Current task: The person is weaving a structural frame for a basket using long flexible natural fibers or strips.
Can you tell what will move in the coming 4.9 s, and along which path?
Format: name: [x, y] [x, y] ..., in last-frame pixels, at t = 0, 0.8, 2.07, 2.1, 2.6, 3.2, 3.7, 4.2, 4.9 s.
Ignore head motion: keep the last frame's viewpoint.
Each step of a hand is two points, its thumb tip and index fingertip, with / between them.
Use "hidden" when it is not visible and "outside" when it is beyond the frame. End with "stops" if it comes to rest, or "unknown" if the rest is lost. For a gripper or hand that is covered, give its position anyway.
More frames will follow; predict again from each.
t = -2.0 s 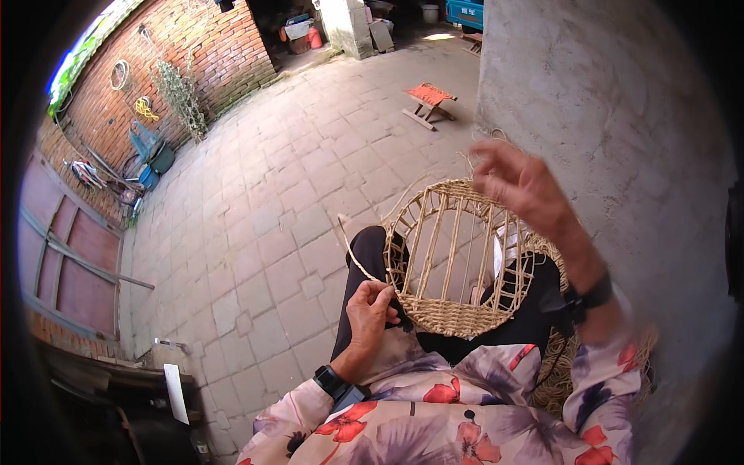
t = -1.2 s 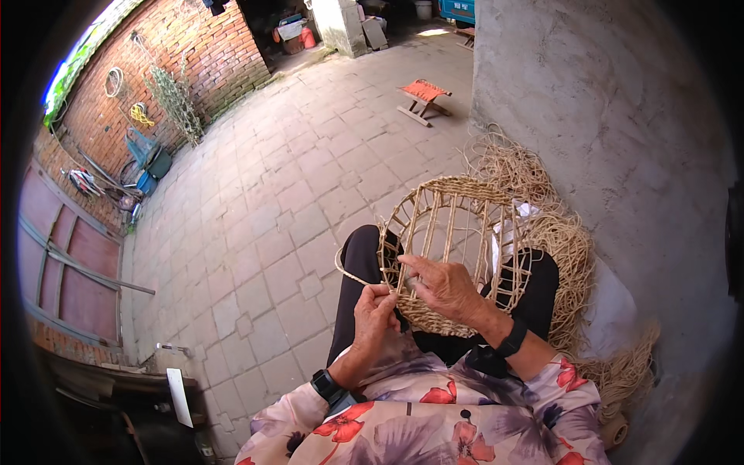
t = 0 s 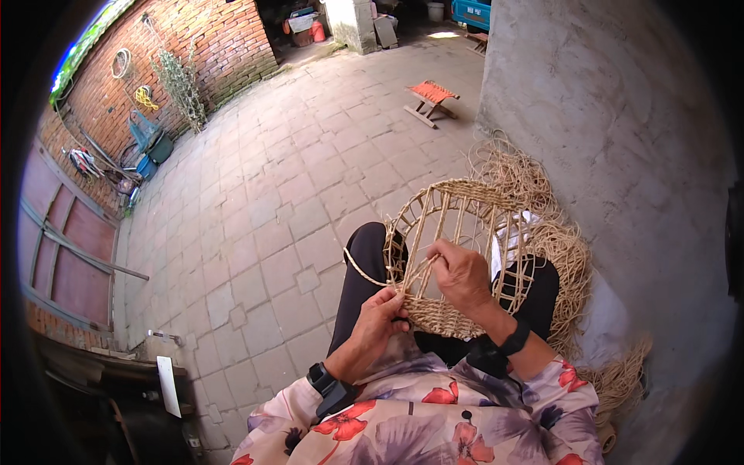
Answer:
long straw weaving cord: [414, 273] [461, 282] [484, 281] [483, 281] [452, 268] [526, 295] [503, 286] [500, 300] [490, 316]
left hand: [401, 293]/[407, 294] [427, 294]/[423, 294] [460, 301]/[455, 299] [459, 300]/[454, 298] [459, 307]/[452, 305] [479, 307]/[476, 302] [485, 305]/[476, 302] [489, 312]/[478, 308] [491, 320]/[482, 312]
right hand: [437, 264]/[434, 263] [494, 264]/[485, 268] [520, 250]/[511, 248] [512, 245]/[503, 244] [466, 277]/[464, 264] [541, 306]/[534, 305] [513, 287]/[510, 287] [509, 302]/[508, 303] [500, 332]/[492, 321]

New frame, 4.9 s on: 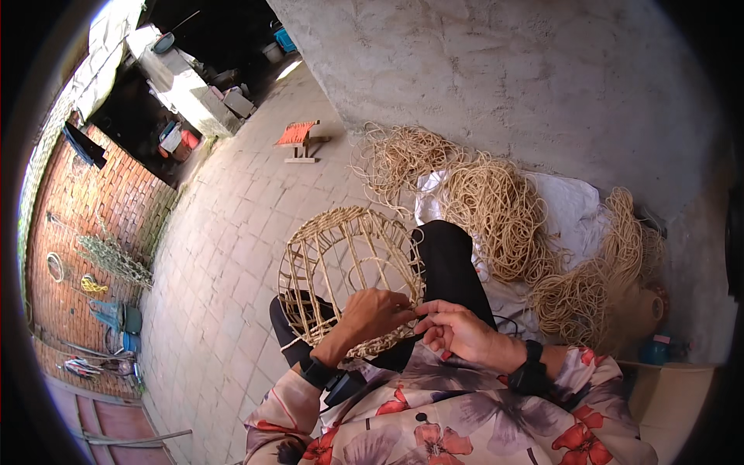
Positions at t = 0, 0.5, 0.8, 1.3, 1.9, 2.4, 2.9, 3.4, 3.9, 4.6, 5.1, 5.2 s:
long straw weaving cord: [414, 309] [419, 313] [420, 314] [419, 314] [436, 299] [430, 298] [461, 273] [432, 292] [450, 280] [435, 297] [455, 290] [447, 291]
left hand: [414, 313]/[406, 310] [416, 316]/[408, 311] [416, 318]/[404, 313] [417, 321]/[406, 309] [419, 319]/[408, 307] [414, 317]/[408, 307] [411, 321]/[414, 301] [311, 332]/[301, 317] [169, 376]/[165, 371] [263, 335]/[258, 331] [266, 341]/[262, 336] [269, 338]/[265, 333]
right hand: [433, 317]/[420, 312] [433, 317]/[424, 310] [434, 321]/[425, 314] [418, 333]/[420, 328] [451, 299]/[461, 295] [440, 292]/[442, 283] [514, 228]/[519, 226] [438, 295]/[438, 290] [497, 246]/[500, 247] [446, 290]/[447, 288] [511, 215]/[506, 202] [456, 269]/[445, 258]

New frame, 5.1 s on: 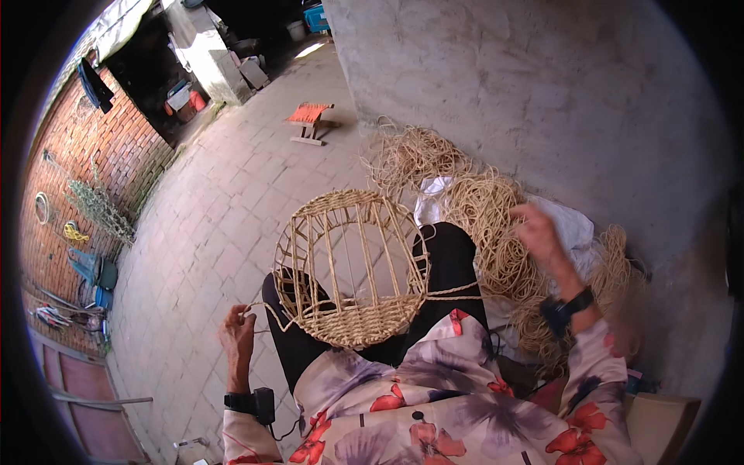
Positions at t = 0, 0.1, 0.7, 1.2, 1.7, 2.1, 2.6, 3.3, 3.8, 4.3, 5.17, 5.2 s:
long straw weaving cord: [455, 293] [447, 293] [463, 291] [447, 287] [456, 294] [437, 293] [436, 236] [452, 240] [450, 243] [444, 253] [490, 282] [489, 282]
left hand: [249, 319]/[245, 313] [253, 315]/[249, 309] [267, 313]/[262, 305] [327, 307]/[327, 302] [382, 312]/[381, 298] [403, 320]/[403, 298] [405, 317]/[413, 296] [408, 295]/[414, 290] [403, 289]/[412, 296] [410, 294]/[409, 288] [438, 295]/[434, 293] [436, 295]/[431, 292]
right hand: [518, 230]/[515, 216] [460, 272]/[451, 260] [587, 216]/[590, 212] [481, 266]/[483, 263] [505, 251]/[507, 240] [451, 297]/[455, 291] [383, 273]/[393, 265] [432, 291]/[436, 285] [423, 301]/[429, 297] [424, 301]/[427, 294] [596, 230]/[600, 230] [588, 233]/[591, 234]

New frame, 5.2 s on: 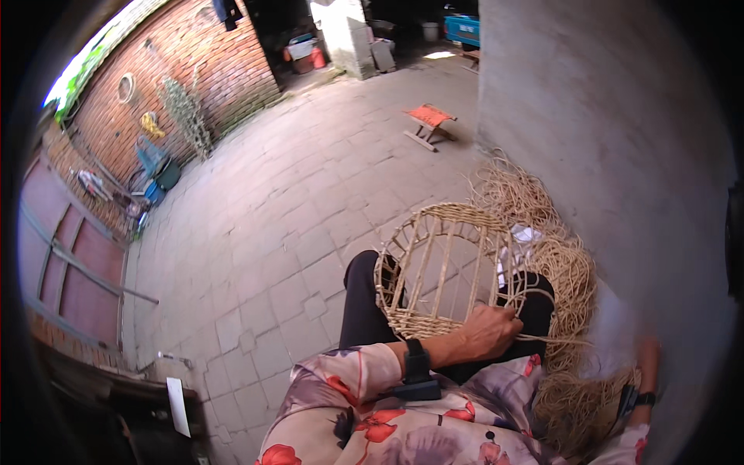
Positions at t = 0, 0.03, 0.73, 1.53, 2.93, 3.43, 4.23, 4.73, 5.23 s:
long straw weaving cord: [546, 339] [547, 339] [554, 336] [543, 336] [517, 299] [474, 308] [465, 303] [428, 292] [435, 304]
left hand: [510, 334]/[507, 331] [509, 334]/[505, 330] [510, 332]/[509, 326] [479, 309]/[473, 306] [480, 303]/[490, 293] [431, 313]/[440, 306] [459, 302]/[477, 283] [409, 288]/[418, 278] [406, 325]/[412, 320]
right hand: [642, 329]/[644, 331] [635, 329]/[636, 331] [645, 336]/[646, 339] [649, 340]/[652, 336] [485, 341]/[490, 323] [493, 336]/[494, 318] [466, 311]/[473, 314] [439, 305]/[434, 300] [454, 299]/[455, 305]

